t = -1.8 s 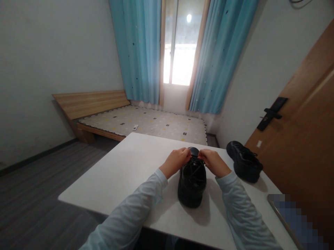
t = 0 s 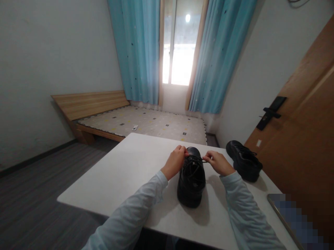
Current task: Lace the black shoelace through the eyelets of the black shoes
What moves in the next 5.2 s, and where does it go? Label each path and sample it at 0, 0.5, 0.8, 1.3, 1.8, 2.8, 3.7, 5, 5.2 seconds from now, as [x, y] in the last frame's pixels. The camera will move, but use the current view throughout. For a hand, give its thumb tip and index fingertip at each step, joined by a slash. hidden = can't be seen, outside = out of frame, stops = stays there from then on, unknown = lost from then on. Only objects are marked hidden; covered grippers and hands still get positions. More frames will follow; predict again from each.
left hand: [186, 154]/[187, 155] [181, 157]/[183, 158] [183, 157]/[183, 160] [186, 157]/[189, 159] [194, 163]/[195, 160] [187, 159]/[185, 159] [190, 159]/[190, 153] [188, 156]/[186, 155] [186, 157]/[184, 156]
right hand: [203, 157]/[206, 161] [204, 161]/[207, 165] [204, 162]/[207, 166] [203, 163]/[201, 163] [197, 159]/[198, 162] [202, 161]/[206, 164] [201, 157]/[204, 160] [202, 148]/[203, 157] [203, 149]/[204, 159]

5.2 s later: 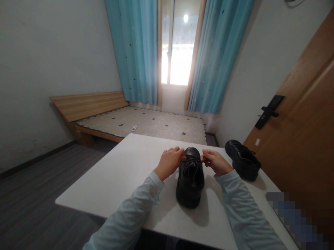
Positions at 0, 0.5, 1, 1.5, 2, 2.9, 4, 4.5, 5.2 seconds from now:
left hand: [185, 157]/[183, 157] [181, 160]/[178, 162] [179, 163]/[176, 164] [180, 161]/[177, 162] [188, 159]/[190, 157] [189, 169]/[186, 165] [193, 166]/[190, 159] [192, 166]/[191, 164] [193, 165]/[192, 160]
right hand: [201, 150]/[203, 159] [200, 153]/[206, 161] [200, 155]/[206, 162] [199, 157]/[205, 161] [199, 171]/[195, 169] [191, 171]/[188, 162] [189, 167]/[193, 166] [201, 173]/[194, 172] [195, 167]/[195, 169]

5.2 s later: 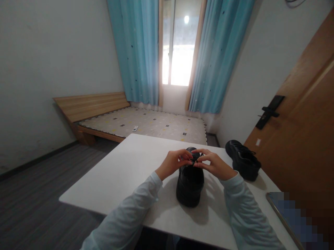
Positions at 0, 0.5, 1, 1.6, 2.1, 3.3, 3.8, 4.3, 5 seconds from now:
black shoe: [190, 179] [190, 179] [190, 179] [190, 180] [188, 171] [189, 176] [188, 180] [188, 178] [187, 177]
black shoelace: [194, 160] [193, 160] [195, 161] [194, 156] [193, 165] [195, 175] [194, 162] [185, 143] [187, 154]
left hand: [192, 163]/[192, 159] [193, 161]/[192, 157] [193, 162]/[193, 161] [194, 164]/[197, 166] [205, 195]/[208, 196] [206, 224]/[211, 223] [193, 155]/[193, 157] [177, 131]/[174, 133] [187, 150]/[184, 150]
right hand: [195, 165]/[194, 167] [192, 165]/[194, 169] [190, 170]/[189, 156] [185, 166]/[189, 149] [185, 168]/[191, 150] [183, 166]/[189, 155] [182, 166]/[187, 155] [187, 164]/[188, 159] [190, 155]/[189, 157]

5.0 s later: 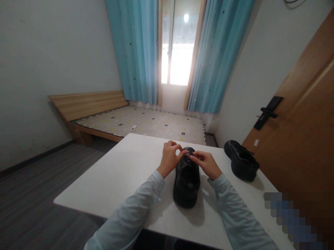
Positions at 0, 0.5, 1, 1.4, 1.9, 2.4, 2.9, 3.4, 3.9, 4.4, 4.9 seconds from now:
black shoelace: [186, 156] [190, 154] [188, 154] [188, 154] [191, 154] [191, 153] [193, 152] [191, 159] [190, 159] [188, 160] [189, 162]
left hand: [187, 152]/[183, 151] [193, 160]/[190, 158] [192, 154]/[190, 152] [189, 153]/[188, 153] [193, 160]/[191, 158] [193, 159]/[192, 157] [192, 159]/[191, 156] [187, 158]/[189, 158] [183, 150]/[181, 154] [179, 144]/[179, 149] [177, 142]/[176, 148]
right hand: [189, 157]/[189, 158] [192, 154]/[194, 156] [189, 158]/[188, 156] [189, 156]/[191, 156] [192, 154]/[195, 154] [193, 153]/[196, 153] [195, 151]/[198, 153] [203, 147]/[203, 151] [208, 146]/[207, 149] [206, 146]/[206, 151] [207, 148]/[207, 153]

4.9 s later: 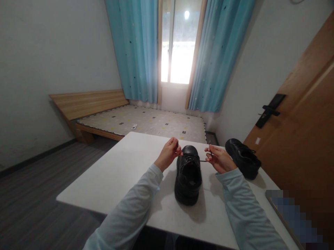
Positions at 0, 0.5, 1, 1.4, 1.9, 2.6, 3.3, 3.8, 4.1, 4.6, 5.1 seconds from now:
left hand: [179, 138]/[177, 144] [180, 139]/[177, 146] [182, 141]/[177, 148] [188, 149]/[185, 153] [187, 161]/[187, 159] [187, 161]/[187, 159] [187, 160]/[188, 159] [182, 155]/[185, 157] [186, 154]/[185, 153] [191, 156]/[189, 156] [190, 156]/[190, 157]
right hand: [209, 145]/[209, 150] [205, 149]/[207, 153] [203, 152]/[206, 157] [203, 151]/[205, 146] [197, 166]/[200, 166] [198, 166]/[192, 167] [195, 158]/[189, 155] [194, 157]/[189, 156] [193, 156]/[189, 156] [192, 157]/[188, 154] [192, 157]/[189, 152]

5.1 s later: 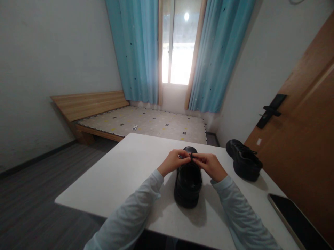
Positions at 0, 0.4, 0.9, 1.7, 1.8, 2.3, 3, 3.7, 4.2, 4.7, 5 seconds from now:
left hand: [190, 159]/[190, 160] [190, 160]/[190, 161] [189, 160]/[189, 161] [184, 160]/[183, 163] [184, 160]/[183, 163] [183, 162]/[182, 165] [183, 162]/[181, 165] [183, 163]/[180, 166] [180, 152]/[178, 161] [177, 156]/[177, 159] [176, 157]/[176, 159]
right hand: [192, 160]/[188, 155] [193, 160]/[191, 157] [195, 160]/[195, 161] [200, 164]/[202, 164] [200, 164]/[202, 165] [201, 167]/[203, 166] [201, 169]/[203, 169] [202, 170]/[203, 170] [201, 156]/[202, 156] [180, 192]/[185, 185] [186, 199]/[187, 193]

